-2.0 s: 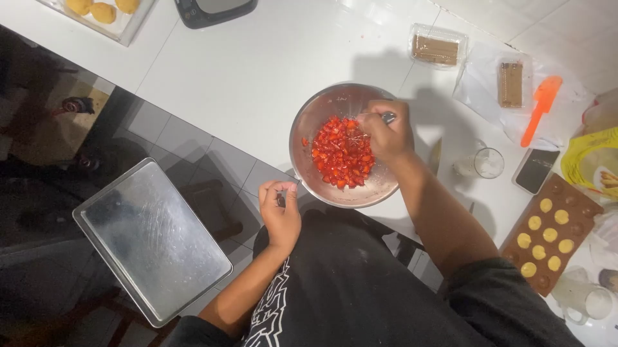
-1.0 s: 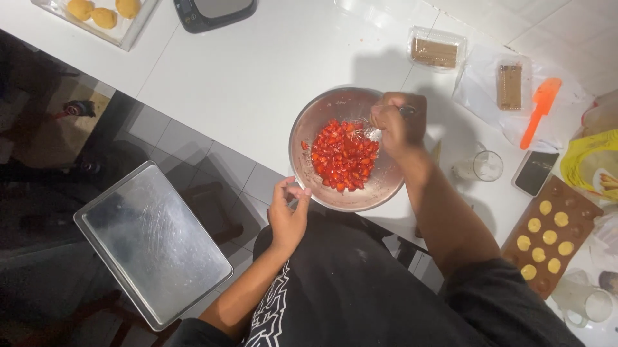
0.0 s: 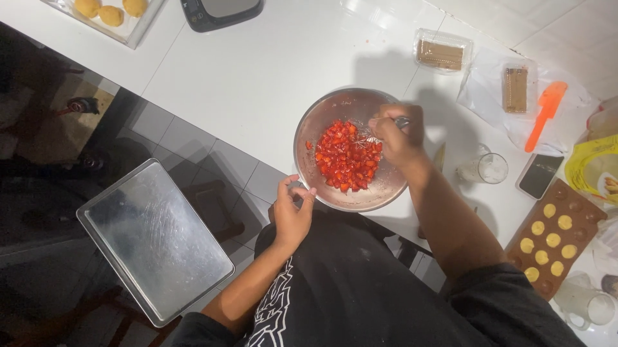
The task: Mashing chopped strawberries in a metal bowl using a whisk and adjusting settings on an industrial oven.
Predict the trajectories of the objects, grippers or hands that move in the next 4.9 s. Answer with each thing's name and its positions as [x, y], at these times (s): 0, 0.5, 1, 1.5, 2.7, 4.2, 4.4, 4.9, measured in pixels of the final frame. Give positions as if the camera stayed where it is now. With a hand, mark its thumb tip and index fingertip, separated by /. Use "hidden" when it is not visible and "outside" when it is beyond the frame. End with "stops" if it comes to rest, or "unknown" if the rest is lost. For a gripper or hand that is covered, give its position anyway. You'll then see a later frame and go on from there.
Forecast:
metal whisk: [375, 136] [380, 138] [381, 138] [370, 129] [365, 133] [363, 125] [359, 128] [383, 126]
right hand: [373, 122]/[392, 140] [382, 125]/[402, 143] [384, 119]/[404, 142] [366, 111]/[382, 131] [366, 121]/[382, 141] [362, 105]/[378, 128] [357, 105]/[371, 129] [385, 97]/[396, 122]

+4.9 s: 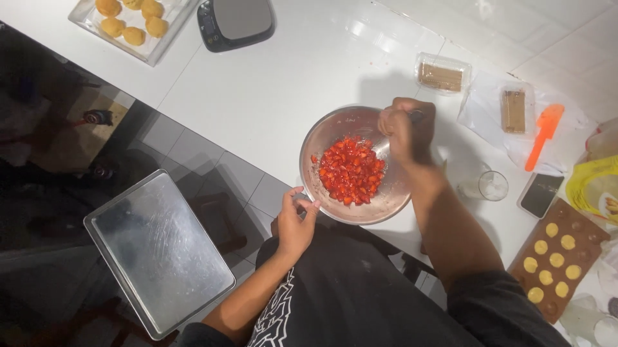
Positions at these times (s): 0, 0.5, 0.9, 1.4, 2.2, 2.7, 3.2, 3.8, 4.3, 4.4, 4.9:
metal whisk: [385, 140] [372, 140] [366, 141] [378, 144] [376, 142] [378, 139] [388, 141] [381, 150] [369, 146] [372, 146] [376, 143]
right hand: [387, 113]/[398, 136] [373, 122]/[385, 142] [363, 124]/[375, 144] [379, 115]/[394, 136] [375, 119]/[386, 139] [375, 115]/[386, 135] [392, 123]/[405, 142] [383, 133]/[400, 152] [365, 133]/[381, 153] [369, 127]/[384, 148] [378, 124]/[393, 141]

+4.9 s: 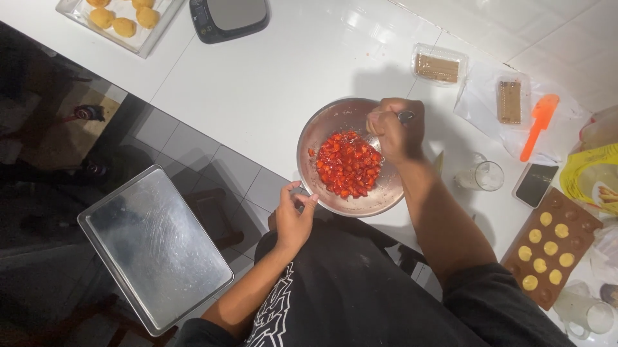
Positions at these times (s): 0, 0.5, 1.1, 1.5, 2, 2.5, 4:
metal whisk: [375, 136] [374, 138] [371, 138] [356, 127] [381, 155] [372, 153] [373, 147]
left hand: [317, 196]/[300, 184] [316, 196]/[299, 183] [317, 197]/[300, 184] [316, 196]/[299, 183] [316, 196]/[300, 185] [318, 195]/[302, 184] [301, 174]/[295, 162]
right hand: [376, 116]/[392, 134] [370, 117]/[387, 135] [372, 117]/[387, 139] [352, 112]/[366, 131] [394, 129]/[402, 152] [383, 136]/[392, 158] [405, 121]/[404, 141]

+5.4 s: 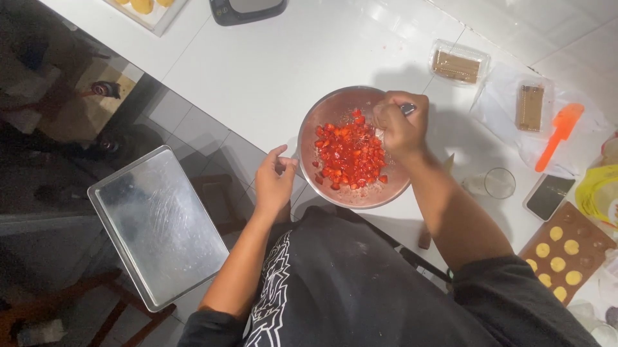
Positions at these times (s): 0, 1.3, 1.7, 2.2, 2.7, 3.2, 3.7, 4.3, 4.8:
metal whisk: [381, 130] [366, 143] [370, 145] [375, 148] [361, 124] [365, 116] [370, 125] [361, 135] [363, 132]
left hand: [294, 163]/[286, 148] [289, 165]/[280, 151] [288, 166]/[278, 152] [292, 167]/[283, 152] [302, 174]/[292, 157] [304, 176]/[293, 161] [311, 180]/[300, 167] stops
right hand: [379, 109]/[390, 131] [371, 136]/[385, 155] [371, 135]/[387, 154] [377, 140]/[394, 157] [359, 104]/[370, 121] [366, 100]/[382, 121] [371, 107]/[382, 128] [362, 123]/[380, 141] [364, 118]/[381, 137]

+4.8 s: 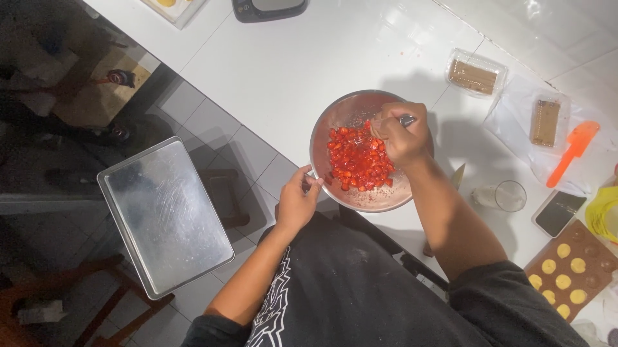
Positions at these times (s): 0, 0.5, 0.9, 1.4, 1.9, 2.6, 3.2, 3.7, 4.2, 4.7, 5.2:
metal whisk: [379, 135] [375, 136] [376, 135] [371, 135] [372, 138] [375, 150] [375, 154] [383, 132] [392, 136] [403, 138] [387, 148]
left hand: [321, 180]/[310, 167] [321, 179]/[312, 167] [321, 180]/[312, 168] [322, 180]/[312, 168] [323, 179]/[313, 169] [320, 179]/[316, 182] stops
right hand: [380, 122]/[396, 141] [373, 124]/[392, 141] [381, 125]/[393, 143] [367, 125]/[387, 139] [370, 130]/[387, 145] [376, 137]/[394, 158] [372, 149]/[388, 168] [378, 119]/[397, 138] [390, 120]/[404, 140] [412, 119]/[422, 135] [389, 134]/[402, 152]

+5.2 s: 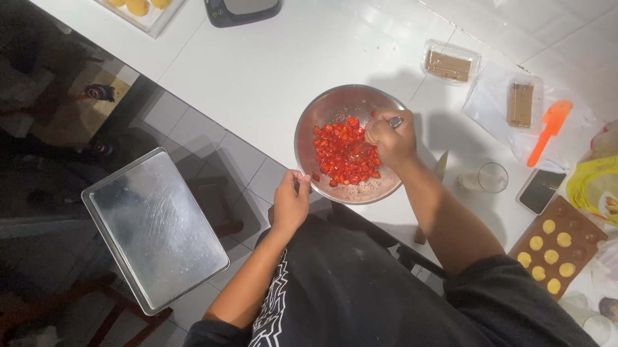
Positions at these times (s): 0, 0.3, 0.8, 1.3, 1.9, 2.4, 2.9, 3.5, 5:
metal whisk: [370, 140] [375, 135] [378, 110] [375, 124] [376, 121] [375, 125] [374, 126] [406, 108] [357, 145]
right hand: [371, 126]/[385, 143] [377, 120]/[389, 139] [378, 90]/[389, 110] [374, 111]/[387, 128] [377, 107]/[389, 124] [374, 113]/[388, 126] [372, 112]/[384, 130] [430, 66]/[448, 82] [355, 138]/[374, 152]

